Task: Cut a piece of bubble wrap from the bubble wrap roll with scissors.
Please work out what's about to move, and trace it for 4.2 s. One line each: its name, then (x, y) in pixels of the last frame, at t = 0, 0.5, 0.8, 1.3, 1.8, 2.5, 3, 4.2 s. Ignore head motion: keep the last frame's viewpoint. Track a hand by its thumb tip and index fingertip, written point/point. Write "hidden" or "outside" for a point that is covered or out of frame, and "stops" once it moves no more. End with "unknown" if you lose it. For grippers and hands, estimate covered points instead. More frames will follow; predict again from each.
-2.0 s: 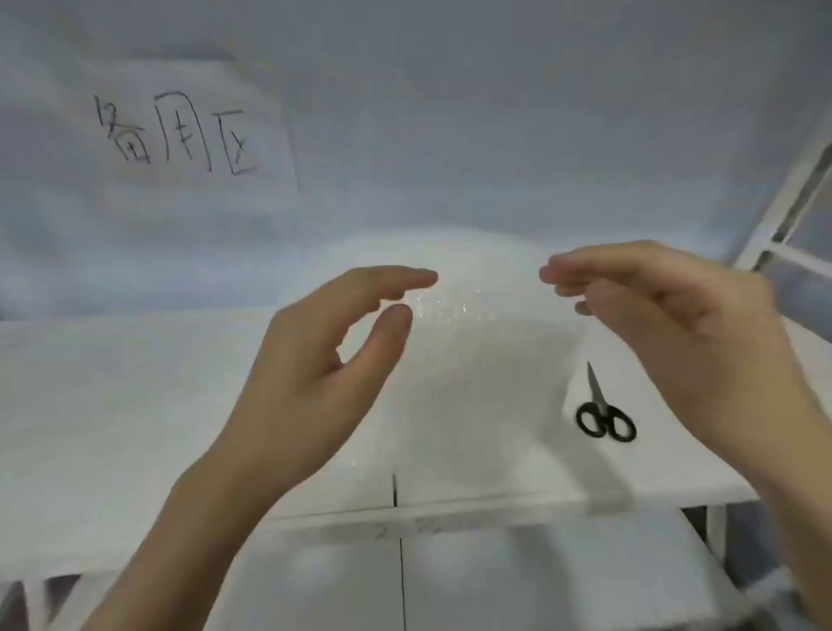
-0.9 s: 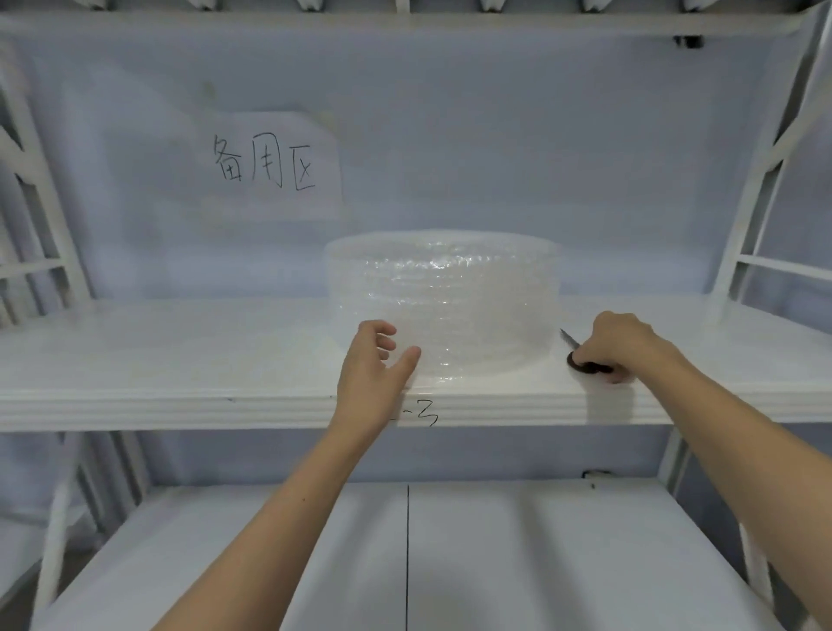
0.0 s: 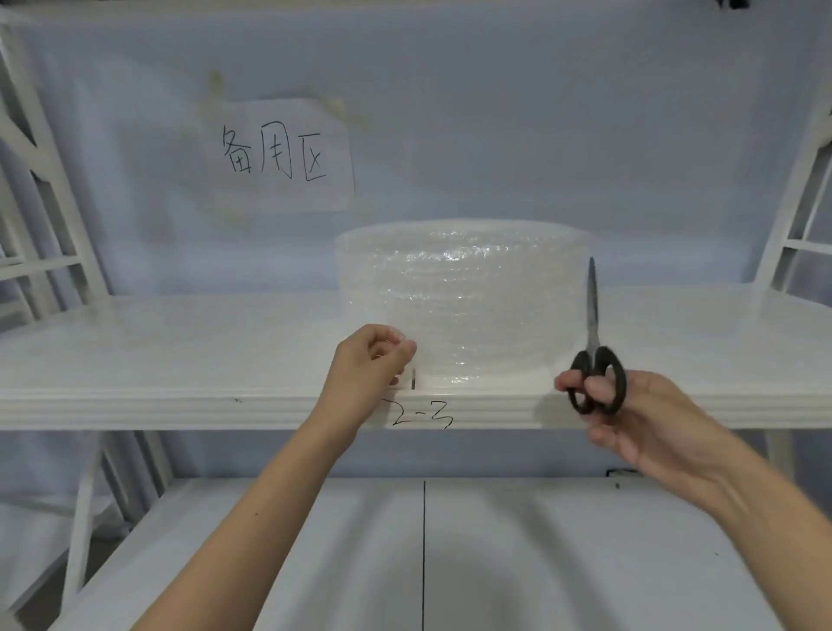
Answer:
black-handled scissors: (594, 355) (474, 480) (446, 486) (418, 441) (418, 435) (421, 435) (422, 447) (417, 417)
left hand: (410, 344)/(406, 344) (389, 371)/(391, 365) (394, 380)/(396, 384) (388, 391)/(392, 403) (390, 397)/(396, 406) (383, 360)/(395, 384) (392, 363)/(399, 384) (397, 375)/(402, 392)
right hand: (599, 399)/(559, 390) (454, 490)/(467, 540) (418, 487)/(440, 546) (403, 448)/(412, 491) (395, 442)/(410, 482) (400, 444)/(408, 482) (404, 452)/(416, 500) (397, 422)/(410, 466)

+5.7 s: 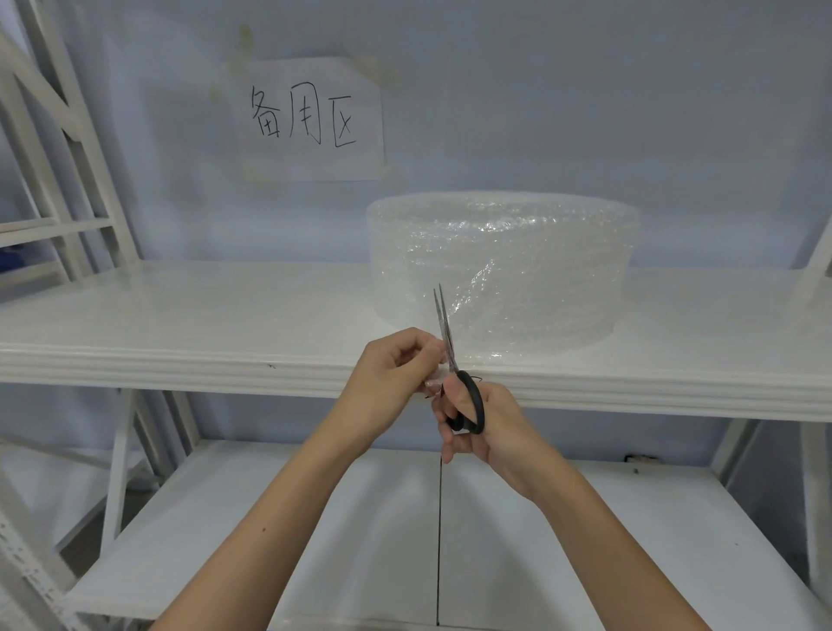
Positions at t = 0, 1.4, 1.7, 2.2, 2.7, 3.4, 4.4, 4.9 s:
black-handled scissors: (456, 372) (463, 374) (461, 363) (461, 347) (455, 330) (439, 332) (672, 288) (627, 320)
small bubble wrap piece: hidden hidden hidden (437, 360) (440, 392) (428, 391) (388, 344) (380, 328)
left hand: (440, 341)/(445, 362) (437, 320)/(440, 339) (443, 327)/(448, 345) (443, 353)/(449, 362) (440, 343)/(441, 367) (424, 354)/(428, 374) (389, 313)/(405, 304) (372, 309)/(392, 299)
right hand: (436, 377)/(437, 418) (448, 375)/(456, 424) (441, 359)/(451, 410) (445, 350)/(453, 398) (440, 329)/(449, 381) (418, 330)/(439, 380) (634, 285)/(627, 314) (638, 304)/(660, 338)

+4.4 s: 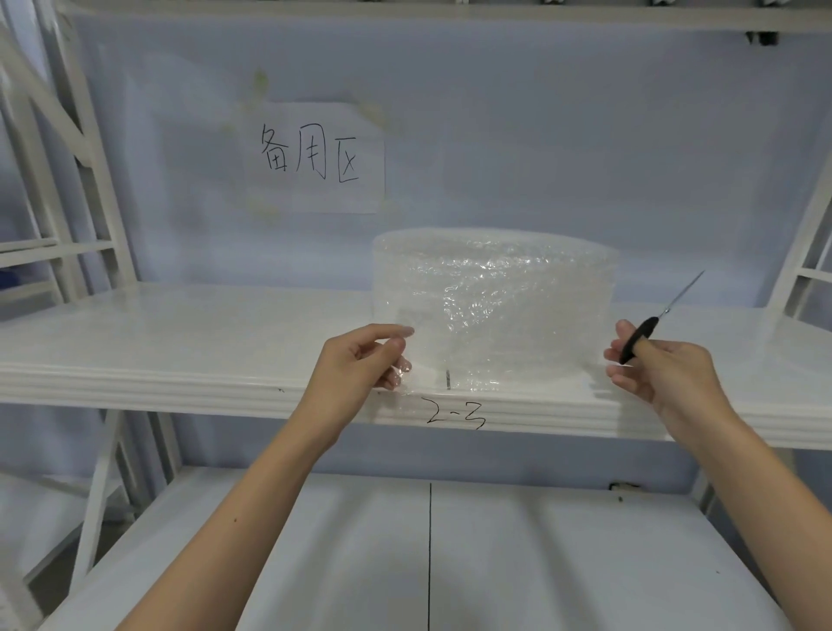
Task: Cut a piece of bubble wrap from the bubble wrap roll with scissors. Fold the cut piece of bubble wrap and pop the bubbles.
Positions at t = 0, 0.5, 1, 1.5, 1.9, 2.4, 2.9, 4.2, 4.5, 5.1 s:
black-handled scissors: (651, 325) (615, 353) (608, 362) stops
small bubble wrap piece: (397, 371) (388, 355) (368, 350) (295, 340) (279, 329) (278, 332) (280, 322) (286, 325) (272, 328) (251, 332)
left hand: (398, 342)/(413, 334) (382, 338)/(401, 329) (366, 337)/(367, 312) (293, 325)/(296, 310) (272, 321)/(281, 299) (276, 315)/(275, 303) (274, 311)/(270, 300) (283, 300)/(286, 294) (276, 301)/(276, 293) (257, 315)/(257, 316)
right hand: (618, 321)/(612, 347) (621, 338)/(641, 369) (511, 294)/(523, 325) (308, 323)/(307, 348) (296, 328)/(296, 341) (288, 330)/(289, 338) (288, 320)/(287, 326) (291, 321)/(298, 324) (278, 330)/(278, 332) (259, 336)/(265, 341)

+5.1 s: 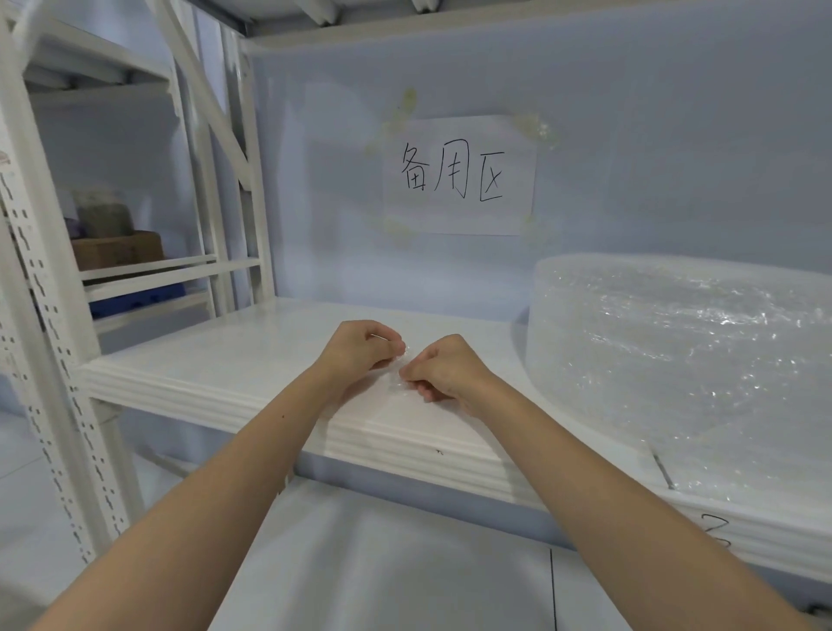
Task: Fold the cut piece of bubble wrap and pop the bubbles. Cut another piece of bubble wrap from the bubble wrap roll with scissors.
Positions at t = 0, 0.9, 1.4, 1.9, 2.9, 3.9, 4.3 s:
black-handled scissors: outside outside outside outside outside outside (738, 577)
left hand: (401, 350)/(400, 350) (393, 353)/(392, 358) (415, 315)/(418, 318) (734, 439)/(724, 461) (736, 486)/(736, 477) (705, 501)/(709, 509) (698, 501)/(698, 506)
right hand: (404, 375)/(410, 382) (407, 365)/(408, 380) (417, 401)/(421, 424) outside outside outside (768, 604)/outside

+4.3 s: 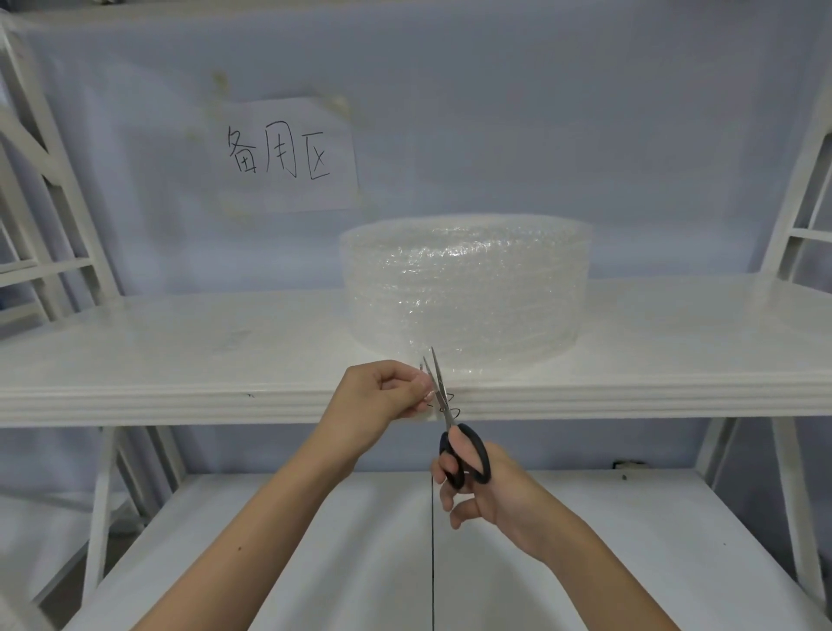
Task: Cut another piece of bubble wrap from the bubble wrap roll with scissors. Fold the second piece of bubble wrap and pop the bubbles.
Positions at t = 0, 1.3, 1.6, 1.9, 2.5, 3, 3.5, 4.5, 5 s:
black-handled scissors: (454, 427) (448, 397) (452, 397) (450, 382) (444, 357) (440, 341) (449, 282) (591, 341) (597, 342)
small bubble wrap piece: hidden hidden hidden hidden (428, 405) (421, 402) (422, 427) (398, 356) (378, 351)
left hand: (424, 382)/(428, 386) (406, 323)/(427, 358) (426, 346)/(430, 366) (433, 357)/(437, 377) (434, 365)/(433, 390) (427, 381)/(427, 400) (425, 411)/(429, 428) (392, 345)/(393, 328) (359, 332)/(369, 321)
right hand: (441, 430)/(452, 475) (432, 404)/(439, 445) (432, 401)/(442, 447) (432, 386)/(437, 426) (423, 357)/(424, 411) (415, 342)/(444, 388) (424, 285)/(435, 333) (603, 331)/(622, 356) (392, 312)/(393, 349)

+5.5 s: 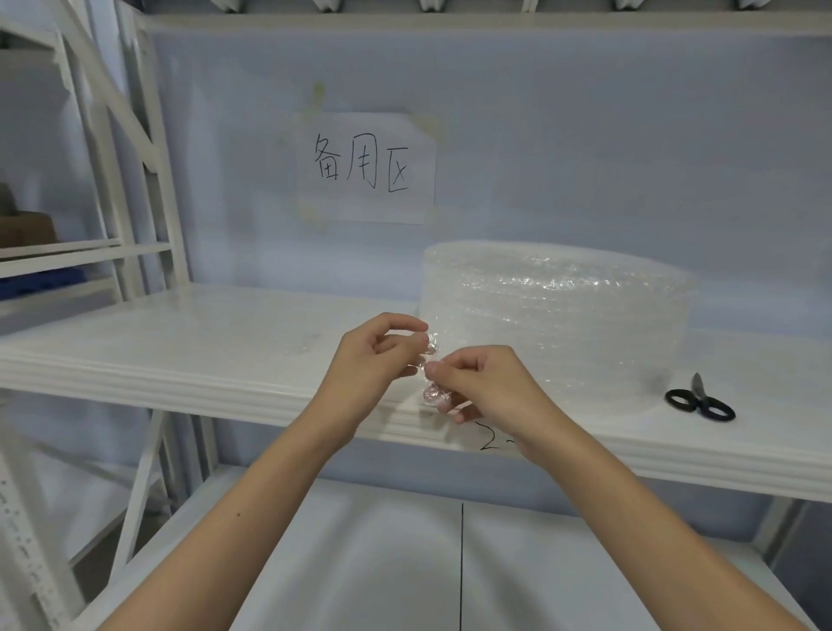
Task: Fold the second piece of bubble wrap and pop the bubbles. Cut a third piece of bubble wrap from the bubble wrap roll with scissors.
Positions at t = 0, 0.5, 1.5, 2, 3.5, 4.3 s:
small bubble wrap piece: (432, 370) (405, 368) (394, 361) (377, 355) (311, 343) (311, 343)
left hand: (418, 339)/(426, 331) (396, 340)/(392, 327) (388, 336)/(387, 320) (371, 333)/(367, 322) (254, 316)/(265, 313) (535, 376)/(533, 386)
right hand: (425, 365)/(424, 379) (398, 366)/(398, 376) (386, 360)/(385, 372) (377, 339)/(376, 342) (355, 311)/(362, 334) (711, 381)/(748, 424)

